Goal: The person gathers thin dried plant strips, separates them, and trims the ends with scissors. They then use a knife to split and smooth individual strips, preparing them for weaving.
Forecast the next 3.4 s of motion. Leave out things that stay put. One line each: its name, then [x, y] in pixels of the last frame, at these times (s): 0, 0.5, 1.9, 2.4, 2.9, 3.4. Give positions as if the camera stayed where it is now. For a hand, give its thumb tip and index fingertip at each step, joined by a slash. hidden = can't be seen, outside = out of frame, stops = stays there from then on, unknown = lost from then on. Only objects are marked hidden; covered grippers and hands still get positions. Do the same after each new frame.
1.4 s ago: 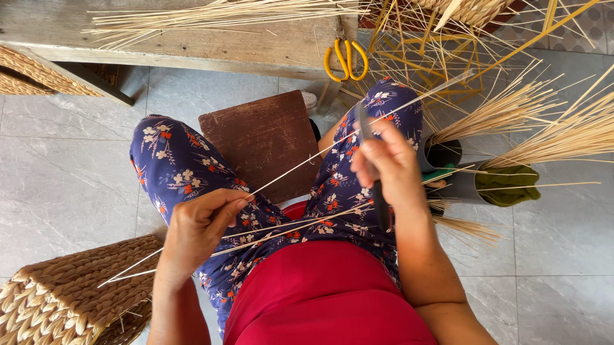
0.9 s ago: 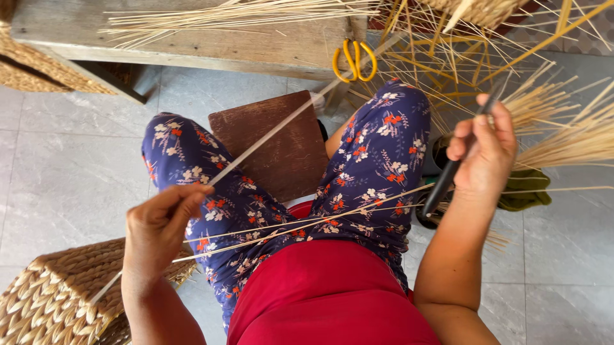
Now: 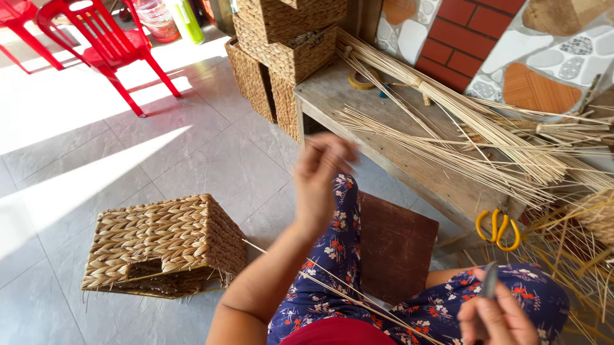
black-handled knife: [485, 302] [472, 296] outside outside [432, 301] outside
thin dried plant strip: [415, 251] [431, 256] [452, 286] [406, 255] [483, 292] [455, 289]
left hand: [339, 150]/[343, 152] [438, 275]/[444, 276] [356, 257]/[362, 255] [327, 242]/[331, 240] [390, 276]/[393, 279] [344, 262]/[349, 264]
right hand: [485, 308]/[481, 281] [471, 297]/[475, 268] [563, 330]/[561, 313] outside [432, 303]/[433, 280] [568, 332]/[571, 316]

